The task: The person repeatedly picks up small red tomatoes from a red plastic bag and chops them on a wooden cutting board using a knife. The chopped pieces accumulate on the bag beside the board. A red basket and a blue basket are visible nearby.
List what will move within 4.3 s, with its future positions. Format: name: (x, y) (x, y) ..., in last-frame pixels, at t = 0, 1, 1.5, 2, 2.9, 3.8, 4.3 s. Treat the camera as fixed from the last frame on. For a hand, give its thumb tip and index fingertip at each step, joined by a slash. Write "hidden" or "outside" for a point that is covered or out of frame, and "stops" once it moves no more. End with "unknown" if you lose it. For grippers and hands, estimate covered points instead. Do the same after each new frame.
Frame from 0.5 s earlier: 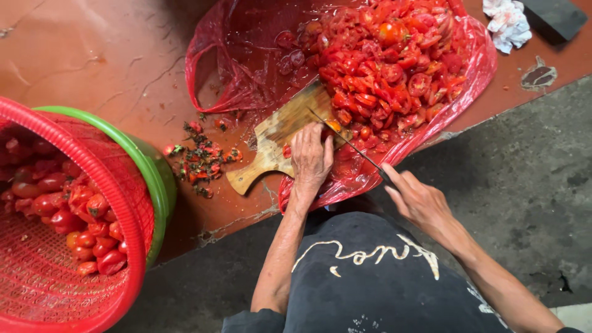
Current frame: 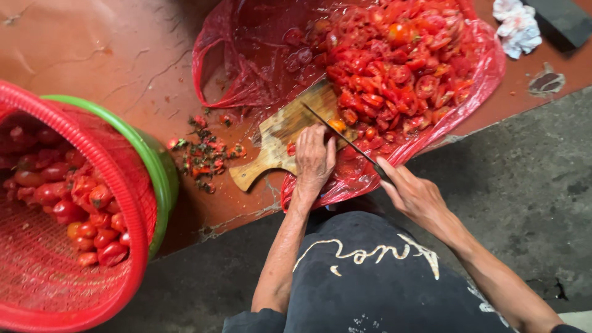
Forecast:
black-handled kitchen knife: (351, 143) (347, 134) (348, 119) (354, 110) (369, 148) (372, 137) (350, 135)
small red tomato: hidden hidden outside (282, 1) (336, 131) (336, 131) (336, 136)
left hand: (331, 139)/(324, 128) (308, 124)/(308, 123) outside (293, 13)/outside (340, 144)/(334, 122) stops
right hand: (381, 185)/(379, 156) (378, 175)/(374, 147) (377, 161)/(376, 132) (377, 152)/(381, 124) (400, 196)/(402, 168) (402, 184)/(402, 155) (382, 174)/(379, 146)

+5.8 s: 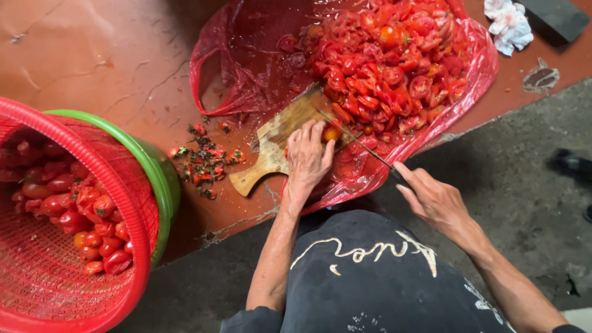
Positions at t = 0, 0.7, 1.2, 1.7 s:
right hand: (401, 191)/(396, 163) (399, 193)/(394, 164) (392, 184)/(387, 155) (396, 187)/(390, 157)

